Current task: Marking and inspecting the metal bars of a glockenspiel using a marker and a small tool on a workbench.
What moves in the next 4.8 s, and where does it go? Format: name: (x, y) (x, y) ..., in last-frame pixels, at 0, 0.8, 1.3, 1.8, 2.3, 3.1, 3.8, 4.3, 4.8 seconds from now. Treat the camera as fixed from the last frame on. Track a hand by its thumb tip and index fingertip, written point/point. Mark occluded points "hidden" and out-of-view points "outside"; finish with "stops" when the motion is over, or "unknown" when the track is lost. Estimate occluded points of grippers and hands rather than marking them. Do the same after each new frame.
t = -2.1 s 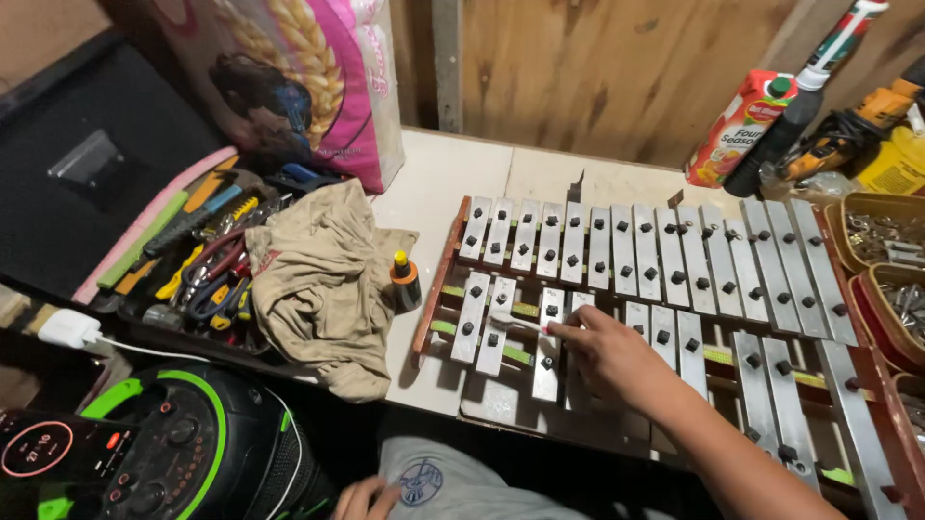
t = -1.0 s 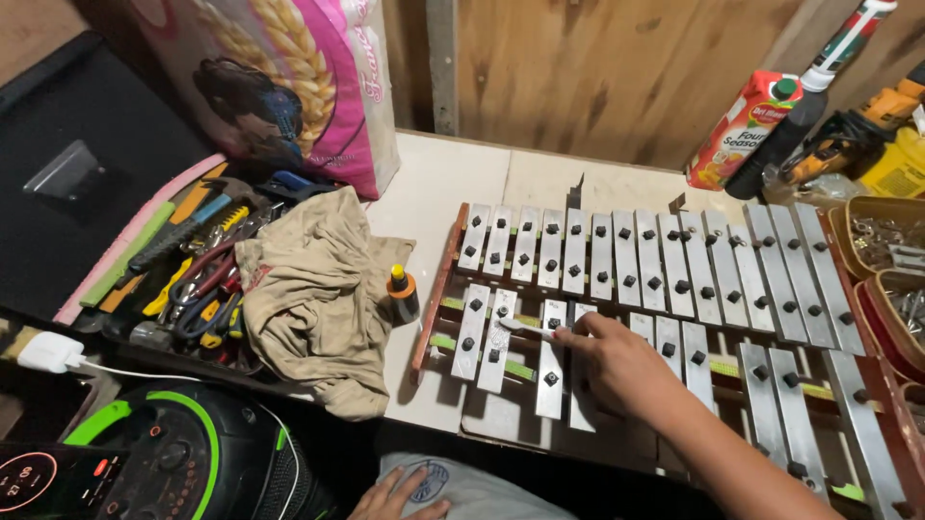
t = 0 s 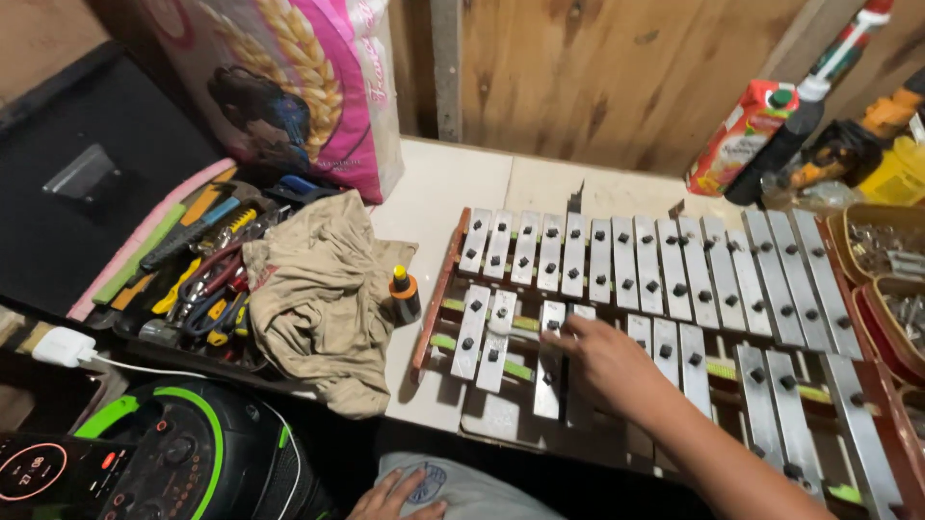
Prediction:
right hand: (600, 359)/(542, 334) (595, 372)/(542, 344) (613, 375)/(547, 344) (581, 365)/(537, 343) (588, 367)/(535, 343) (591, 352)/(546, 343) (604, 366)/(534, 345) (599, 356)/(545, 348) (590, 354)/(542, 336)

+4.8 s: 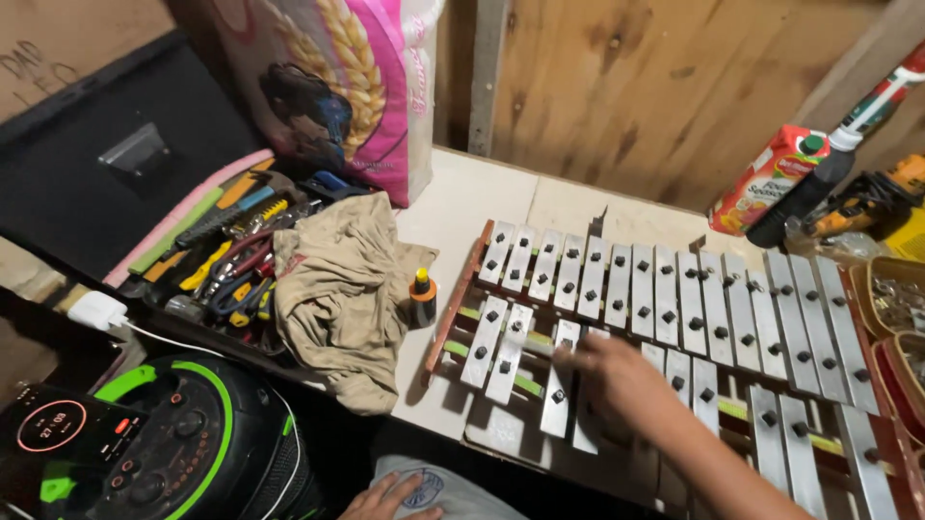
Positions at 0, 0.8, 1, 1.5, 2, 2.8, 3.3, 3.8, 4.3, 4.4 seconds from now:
white toothbrush: (539, 347) (549, 333) (553, 324) (566, 316) (548, 315) (553, 318) (559, 323) (546, 328) (552, 320) (541, 328)
left hand: outside/(443, 504) outside/(441, 506) outside/(440, 503) outside/(444, 493) (433, 514)/(444, 489) (439, 513)/(442, 492) (439, 506)/(445, 494) (436, 499)/(425, 473) (428, 501)/(438, 492) (420, 498)/(429, 479)
right hand: (601, 376)/(554, 353) (626, 354)/(571, 331) (600, 333)/(572, 321) (624, 327)/(579, 314) (607, 334)/(569, 315) (601, 339)/(572, 323) (625, 356)/(577, 327) (604, 356)/(566, 331) (608, 348)/(570, 321) (588, 352)/(559, 330)

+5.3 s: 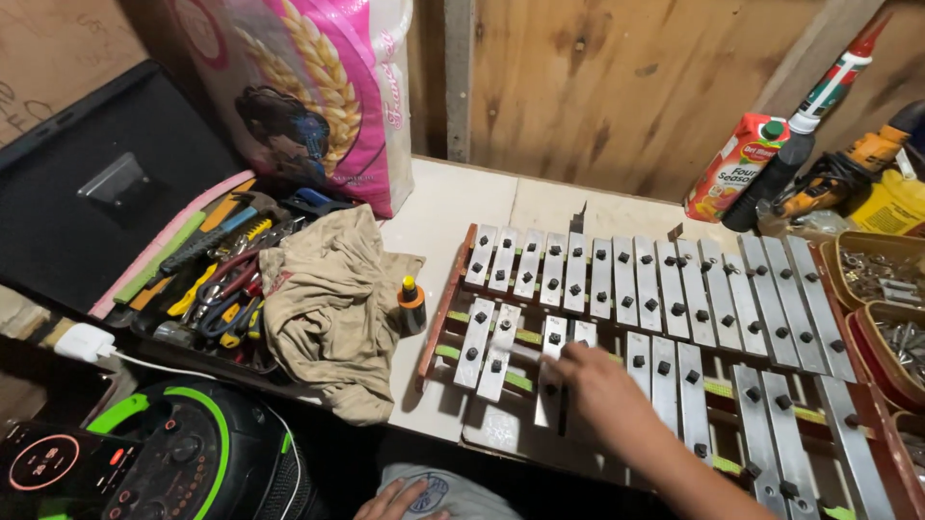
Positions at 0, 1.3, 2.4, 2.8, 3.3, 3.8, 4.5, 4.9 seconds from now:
white toothbrush: (529, 352) (506, 331) (528, 321) (530, 331) (522, 359) (522, 365) (523, 363) (514, 400)
left hand: (438, 518)/(446, 500) outside/(439, 506) outside/(442, 505) (444, 513)/(426, 490) outside/(445, 507) outside/(443, 511) outside/(444, 510) outside/(446, 515)
right hand: (589, 384)/(547, 363) (519, 384)/(511, 343) (565, 362)/(540, 329) (569, 383)/(544, 340) (559, 399)/(537, 366) (576, 405)/(542, 371) (582, 397)/(544, 366) (559, 464)/(528, 411)

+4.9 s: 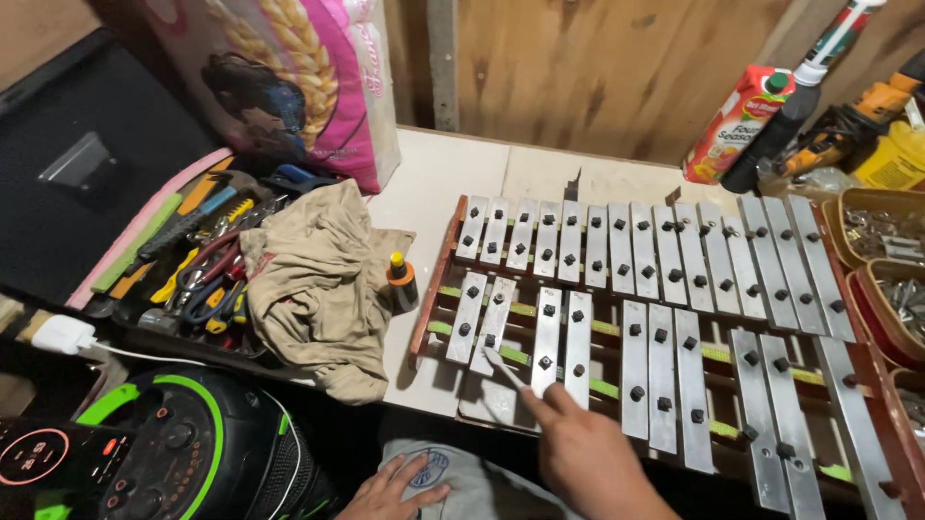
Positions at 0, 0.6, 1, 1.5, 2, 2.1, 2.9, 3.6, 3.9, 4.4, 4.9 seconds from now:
white toothbrush: (510, 376) (491, 366) (496, 371) (497, 375) (510, 376) (513, 369) (518, 327) (534, 313) (527, 292) (520, 287) (530, 292)
left hand: outside/(446, 489) outside/(439, 489) outside/(447, 487) outside/(447, 491) outside/(447, 488) outside/(448, 488) outside/(445, 483) (427, 515)/(445, 482) (428, 515)/(446, 482) (427, 512)/(446, 480) (426, 505)/(443, 478)
right hand: (557, 438)/(526, 386) (510, 429)/(500, 382) (539, 459)/(507, 390) (536, 448)/(509, 391) (530, 449)/(520, 396) (531, 437)/(520, 384) (567, 354)/(535, 329) (590, 340)/(555, 317) (581, 309)/(548, 296) (563, 314)/(535, 289) (552, 318)/(545, 298)

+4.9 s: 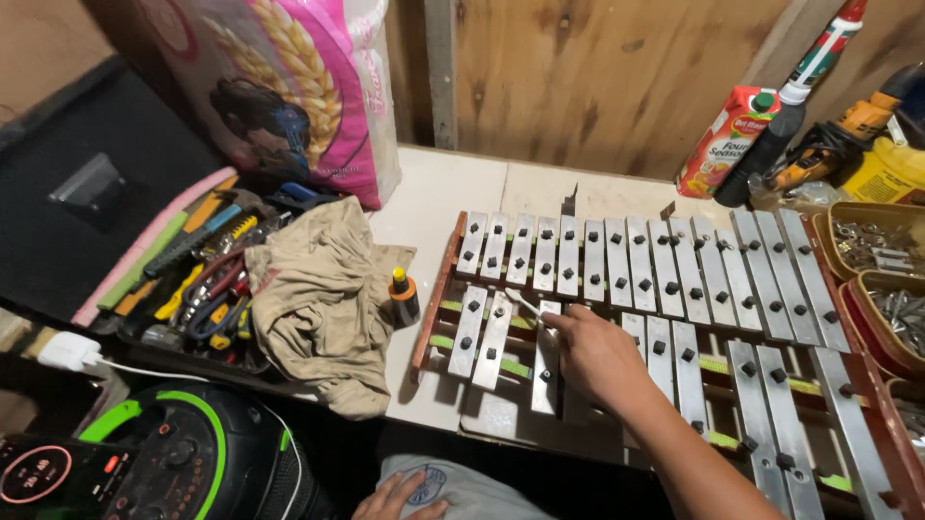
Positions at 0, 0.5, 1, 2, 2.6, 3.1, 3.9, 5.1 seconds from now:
white toothbrush: (530, 306) (530, 330) (509, 332) (513, 358) (498, 318) (532, 333) (528, 315) (523, 327)
right hand: (552, 331)/(545, 312) (571, 364)/(547, 340) (552, 386)/(524, 340) (567, 424)/(531, 367) (523, 373)/(506, 329) (569, 383)/(546, 339) (569, 343)/(542, 319) (570, 378)/(538, 335)

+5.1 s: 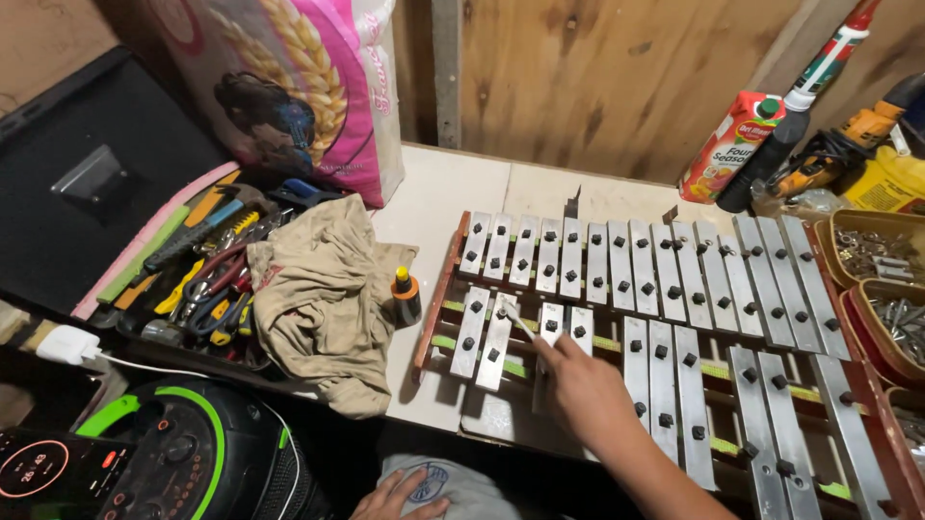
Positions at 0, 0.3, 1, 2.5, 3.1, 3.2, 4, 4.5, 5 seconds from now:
white toothbrush: (525, 328) (520, 349) (511, 357) (493, 388) (512, 400) (519, 395) (515, 348) (517, 328) (517, 327)
right hand: (571, 380)/(539, 336) (572, 405)/(535, 356) (562, 400)/(525, 361) (529, 457)/(501, 402) (555, 474)/(527, 414) (561, 465)/(533, 408) (567, 400)/(528, 349) (571, 358)/(532, 327) (570, 355)/(533, 326)

